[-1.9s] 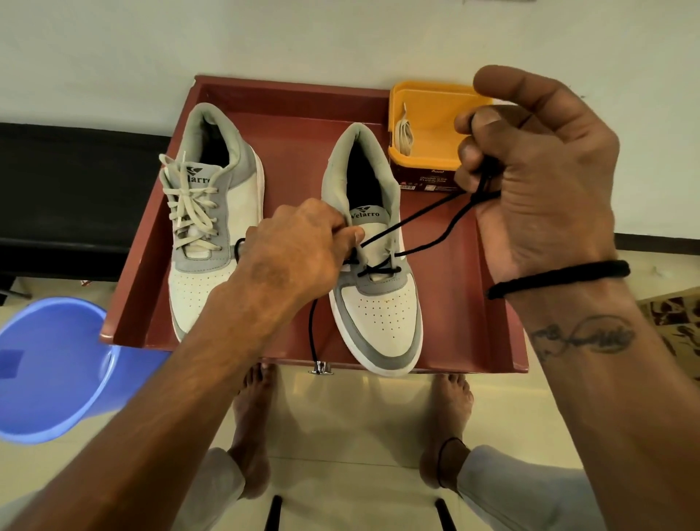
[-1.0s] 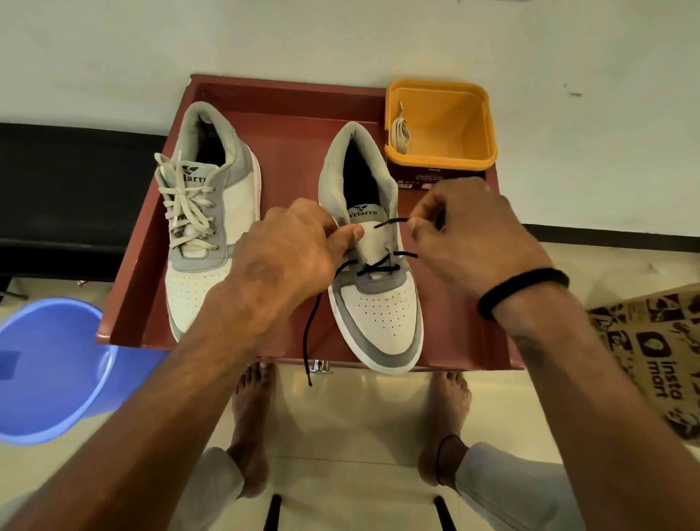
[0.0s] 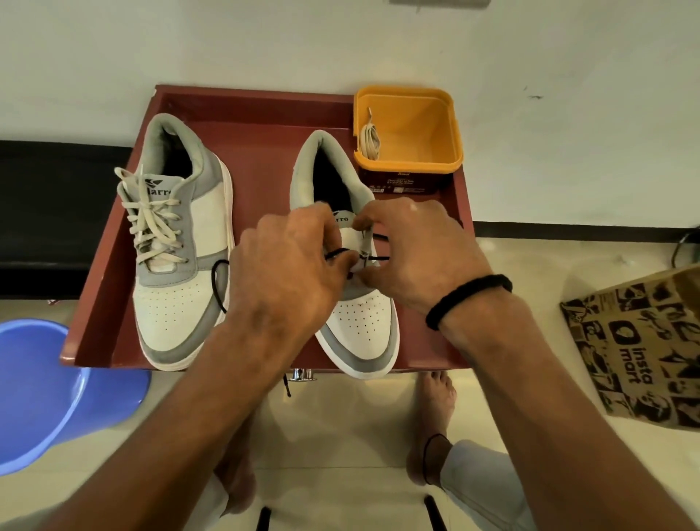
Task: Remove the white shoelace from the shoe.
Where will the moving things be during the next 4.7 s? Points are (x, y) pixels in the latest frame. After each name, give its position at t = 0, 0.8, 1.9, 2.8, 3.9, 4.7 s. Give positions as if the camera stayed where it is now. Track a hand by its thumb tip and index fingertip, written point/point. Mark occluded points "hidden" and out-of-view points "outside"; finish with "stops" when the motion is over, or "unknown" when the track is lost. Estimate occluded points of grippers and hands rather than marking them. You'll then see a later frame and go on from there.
black shoelace: (348, 255) (348, 248) (355, 261) (274, 251) (270, 264) (184, 202)
white and grey sneaker: (346, 255) (346, 253) (341, 255) (337, 255) (334, 256) (325, 256)
left hand: (364, 249)/(341, 235) (335, 231)/(325, 201) (349, 264)/(346, 241) (222, 93)/(231, 113) (229, 209)/(216, 241) (322, 211)/(278, 132)
right hand: (351, 271)/(354, 217) (351, 293)/(356, 211) (342, 295)/(353, 211) (337, 298)/(355, 213) (335, 297)/(352, 214) (340, 260)/(336, 263)

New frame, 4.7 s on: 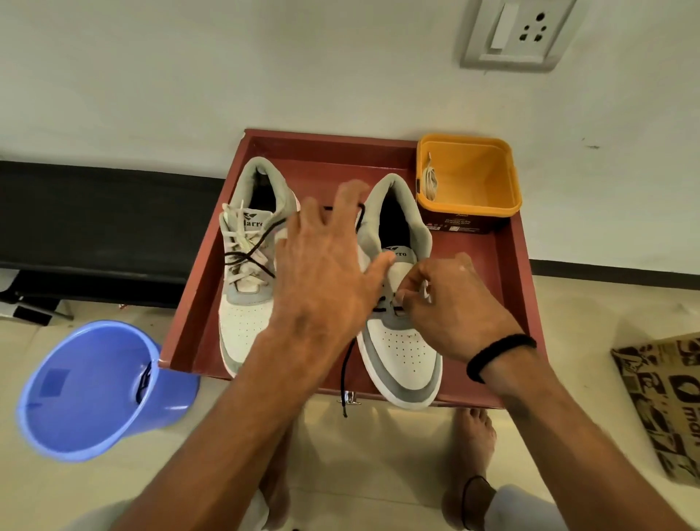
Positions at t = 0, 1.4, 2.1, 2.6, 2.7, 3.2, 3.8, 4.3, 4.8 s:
black shoelace: (273, 235) (396, 295) (382, 307) (415, 254) (416, 253) (426, 263) (461, 295) (415, 292) (489, 277)
white and grey sneaker: (396, 291) (398, 287) (398, 286) (400, 294) (402, 294) (408, 295) (403, 300) (410, 299) (389, 297)
left hand: (395, 251)/(364, 182) (395, 294)/(388, 264) (394, 295)/(393, 268) (403, 280)/(396, 272) (407, 271)/(400, 267) (393, 304)/(407, 259) (408, 289)/(406, 281) (403, 273)/(422, 239) (394, 298)/(390, 276)
right hand: (404, 294)/(400, 297) (444, 274)/(452, 264) (410, 296)/(405, 297) (446, 277)/(448, 263) (420, 310)/(421, 282) (407, 275)/(405, 302) (467, 239)/(452, 242) (409, 288)/(415, 317) (489, 233)/(472, 248)

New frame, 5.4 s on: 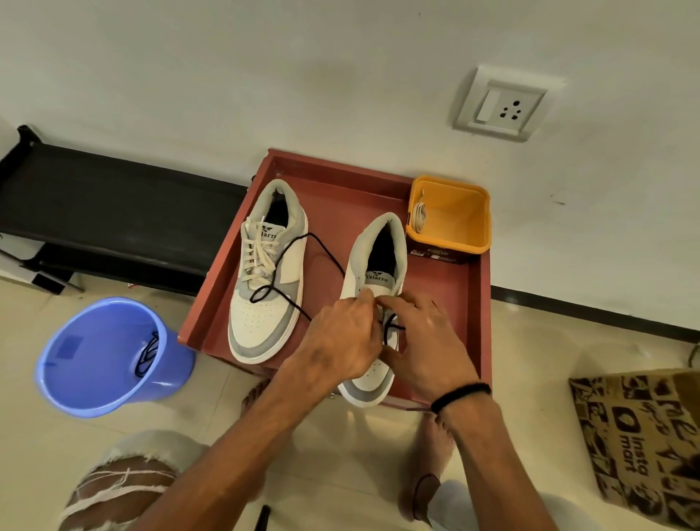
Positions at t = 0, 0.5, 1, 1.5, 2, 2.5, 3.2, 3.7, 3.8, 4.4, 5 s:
black shoelace: (389, 326) (395, 323) (397, 325) (390, 327) (346, 282) (361, 320) (357, 301) (313, 296) (311, 295) (352, 305) (395, 332)
left hand: (376, 315)/(371, 312) (385, 315)/(380, 315) (376, 329)/(380, 316) (370, 332)/(374, 315) (321, 236)/(329, 237) (379, 326)/(366, 307) (357, 287)/(344, 294) (303, 228)/(302, 247) (292, 224)/(284, 243) (364, 335)/(377, 269) (364, 339)/(372, 314)
right hand: (375, 345)/(376, 297) (372, 350)/(389, 307) (374, 348)/(389, 309) (375, 350)/(389, 310) (376, 351)/(391, 307) (378, 348)/(392, 305) (371, 337)/(384, 302) (366, 330)/(385, 303) (366, 331)/(385, 306) (368, 320)/(372, 325) (438, 254)/(437, 261)

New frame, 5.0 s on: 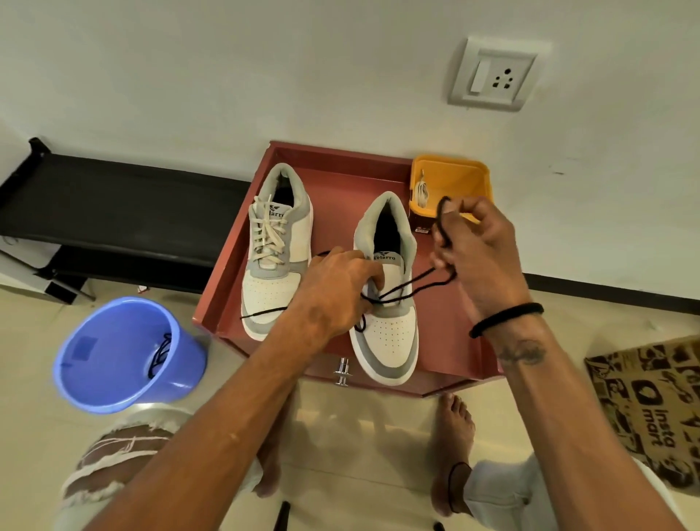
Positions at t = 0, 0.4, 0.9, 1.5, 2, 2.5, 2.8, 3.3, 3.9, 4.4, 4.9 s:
black shoelace: (405, 288) (377, 301) (408, 299) (388, 312) (404, 304) (395, 305) (398, 315) (390, 334) (404, 308) (407, 313) (407, 316)
white and grey sneaker: (385, 289) (380, 289) (378, 295) (380, 296) (384, 296) (382, 301) (386, 314) (395, 324) (397, 313) (398, 309) (403, 314)
left hand: (373, 307)/(379, 282) (376, 312)/(376, 283) (372, 311)/(376, 279) (373, 315)/(372, 287) (379, 315)/(377, 280) (379, 318)/(379, 291) (377, 329)/(379, 298) (375, 323)/(400, 248) (369, 306)/(372, 294) (367, 293)/(363, 286) (400, 315)/(397, 289)
right hand: (441, 206)/(440, 214) (397, 298)/(393, 287) (417, 249)/(415, 252) (392, 306)/(386, 297) (393, 278)/(390, 280) (403, 287)/(396, 279) (403, 288)/(396, 283) (409, 323)/(405, 304) (397, 299)/(402, 285) (401, 278)/(408, 261) (413, 271)/(419, 255)

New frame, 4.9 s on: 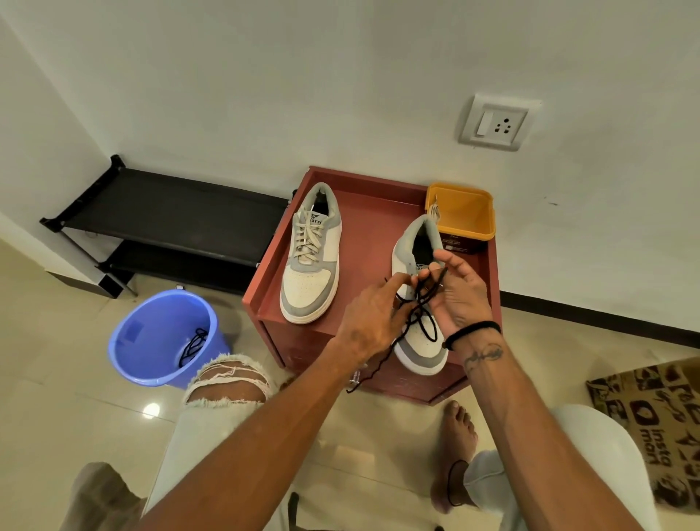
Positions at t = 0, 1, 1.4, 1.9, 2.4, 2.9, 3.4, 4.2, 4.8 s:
black shoelace: (421, 304) (419, 311) (418, 308) (425, 309) (484, 254) (533, 200) (401, 168) (166, 186) (108, 307)
left hand: (415, 304)/(413, 283) (414, 299)/(410, 276) (409, 299)/(410, 284) (413, 289)/(418, 289) (469, 257)/(451, 284) (503, 200)/(475, 243) (400, 167)/(391, 199) (70, 312)/(78, 329) (86, 294)/(88, 293)
right hand: (428, 268)/(433, 255) (422, 300)/(416, 290) (440, 299)/(432, 299) (433, 301)/(433, 293) (472, 276)/(457, 246) (546, 192)/(532, 198) (399, 217)/(396, 170) (168, 183)/(156, 186) (101, 300)/(95, 272)

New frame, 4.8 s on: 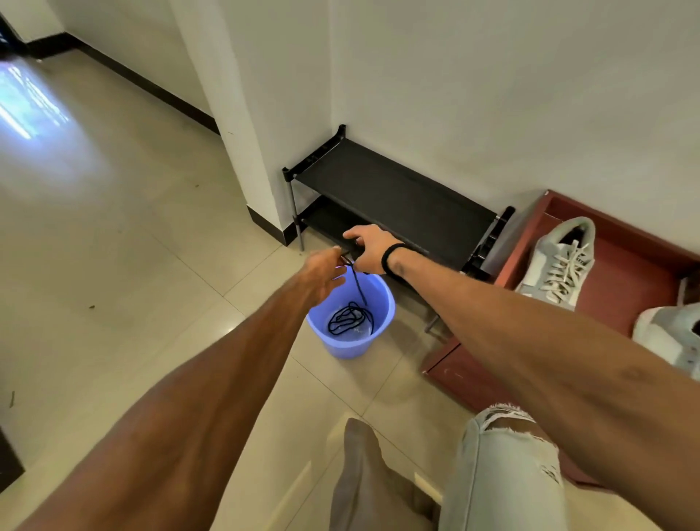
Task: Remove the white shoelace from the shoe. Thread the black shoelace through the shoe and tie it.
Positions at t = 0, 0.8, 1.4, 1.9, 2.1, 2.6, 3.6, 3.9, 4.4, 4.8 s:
white and grey sneaker: (672, 337) (672, 337) (672, 337) (672, 337) (672, 337) (672, 337) (672, 337) (672, 337) (672, 337) outside
left hand: (341, 256)/(348, 258) (506, 223)/(506, 229) outside outside outside outside outside outside outside outside
right hand: (354, 266)/(348, 237) (525, 248)/(509, 239) outside outside outside outside outside outside outside outside

